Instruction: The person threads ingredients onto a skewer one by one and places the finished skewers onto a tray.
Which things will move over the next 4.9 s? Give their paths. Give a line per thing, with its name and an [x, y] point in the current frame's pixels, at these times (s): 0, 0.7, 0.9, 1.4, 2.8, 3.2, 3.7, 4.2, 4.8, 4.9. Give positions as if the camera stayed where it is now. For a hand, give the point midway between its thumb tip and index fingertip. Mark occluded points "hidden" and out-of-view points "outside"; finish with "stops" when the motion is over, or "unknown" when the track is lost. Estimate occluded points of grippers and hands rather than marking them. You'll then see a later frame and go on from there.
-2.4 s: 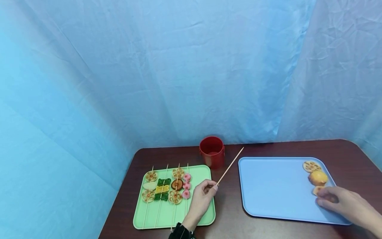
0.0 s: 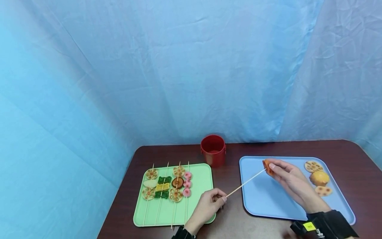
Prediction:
wooden skewer: [241, 187] [240, 185] [241, 184] [242, 182] [242, 178] [239, 177] [236, 176] [234, 177] stops
orange lotus root half slice: [268, 167] [261, 166] [256, 167] [250, 171] [238, 185] [236, 185] [233, 184] [231, 185] stops
left hand: [228, 198] [231, 196] [233, 195] [238, 192] [238, 189] [234, 190] [231, 189] stops
right hand: [268, 161] [262, 160] [258, 161] [251, 165] [240, 178] [263, 170] [295, 172] [318, 183] [322, 190] [322, 190]

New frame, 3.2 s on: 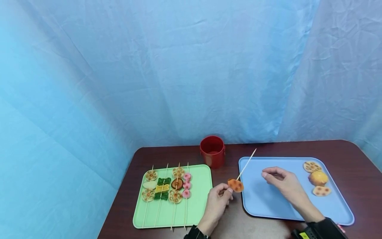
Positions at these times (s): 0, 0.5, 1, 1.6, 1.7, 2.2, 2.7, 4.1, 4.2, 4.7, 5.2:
pale yellow lotus root half slice: [322, 191] [322, 191] [322, 191] [320, 191] [321, 191] [320, 193] [315, 192] [270, 157] [269, 156] [263, 153] [261, 153]
right hand: [262, 171] [294, 172] [317, 183] [321, 190] [321, 190] [319, 193] [313, 190] [270, 155] [269, 154] [265, 151] [263, 150]

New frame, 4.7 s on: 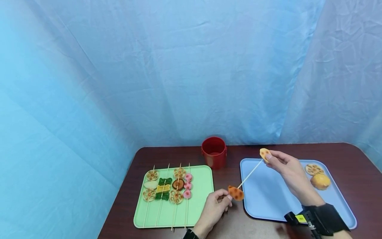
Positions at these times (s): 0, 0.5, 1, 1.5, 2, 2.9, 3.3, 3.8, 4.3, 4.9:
wooden skewer: [241, 185] [241, 185] [241, 185] [243, 182] [242, 181] [242, 180] [238, 179] [235, 179] stops
pale yellow lotus root half slice: [265, 155] [263, 154] [261, 156] [251, 166] [244, 172] [241, 178] [238, 177] [235, 177] stops
right hand: [267, 153] [265, 152] [262, 154] [252, 164] [246, 170] [243, 173] [267, 166] [306, 165] [324, 171] [327, 178]

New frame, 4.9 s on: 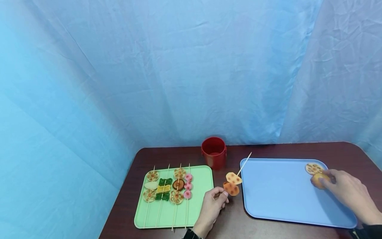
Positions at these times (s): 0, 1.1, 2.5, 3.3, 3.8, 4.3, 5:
wooden skewer: [234, 181] [234, 181] [237, 185] [241, 187] stops
orange lotus root half slice: [231, 189] [231, 190] [234, 194] [236, 197] [236, 197] [236, 197] [239, 194]
pale yellow lotus root half slice: [234, 179] [234, 179] [237, 183] [240, 187] [240, 187] [240, 187] [243, 183]
round yellow scallop piece: [321, 181] [319, 183] [270, 173] [268, 164] [267, 163] [267, 162] [257, 171]
left hand: [229, 194] [229, 195] [231, 198] [233, 201] [233, 201] [233, 201] [236, 198]
right hand: [327, 177] [319, 184] [272, 167] [271, 158] [269, 157] [268, 157] [258, 166]

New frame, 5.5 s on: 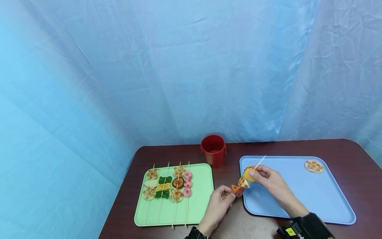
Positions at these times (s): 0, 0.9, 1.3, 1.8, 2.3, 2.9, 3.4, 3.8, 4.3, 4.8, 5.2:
pale yellow lotus root half slice: [244, 183] [243, 182] [240, 181] [238, 180] [237, 180] [236, 180] [236, 180] [236, 180] [238, 182] [240, 183] [242, 186]
round yellow scallop piece: [250, 175] [250, 174] [246, 171] [244, 171] [243, 171] [242, 172] [242, 172] [242, 172] [244, 174] [246, 175] [251, 177]
round lotus root slice: [314, 167] [314, 167] [314, 167] [314, 167] [311, 166] [311, 166] [312, 169] [312, 170] [302, 162] [292, 155] [283, 152]
left hand: [236, 194] [235, 195] [232, 194] [230, 193] [229, 193] [228, 194] [229, 194] [228, 194] [230, 195] [231, 197] [234, 199]
right hand: [251, 169] [252, 168] [281, 157] [309, 155] [313, 162] [313, 164] [311, 167] [310, 167] [300, 156] [291, 149] [283, 146]

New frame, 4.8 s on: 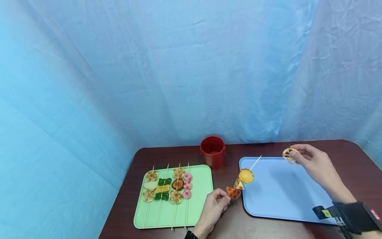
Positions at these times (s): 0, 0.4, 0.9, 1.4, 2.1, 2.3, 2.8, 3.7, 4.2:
wooden skewer: [240, 184] [243, 186] [244, 187] [244, 187] [244, 186] [244, 185] [240, 180] [234, 183] [212, 183]
orange lotus root half slice: [233, 193] [236, 195] [238, 196] [238, 196] [238, 194] [239, 194] [235, 188] [230, 191] [210, 192]
pale yellow lotus root half slice: [239, 185] [242, 188] [244, 188] [244, 188] [244, 187] [243, 184] [240, 180] [234, 183] [212, 182]
round yellow scallop piece: [246, 176] [251, 178] [253, 180] [253, 180] [252, 177] [251, 175] [247, 171] [240, 174] [215, 172]
round lotus root slice: [291, 156] [283, 153] [275, 155] [273, 156] [261, 163] [258, 163] [255, 160] [246, 162] [217, 157]
left hand: [231, 198] [234, 200] [235, 201] [235, 201] [236, 200] [236, 199] [231, 191] [226, 196] [210, 199]
right hand: [290, 150] [283, 147] [276, 149] [274, 149] [261, 156] [258, 158] [256, 156] [248, 157] [255, 156]

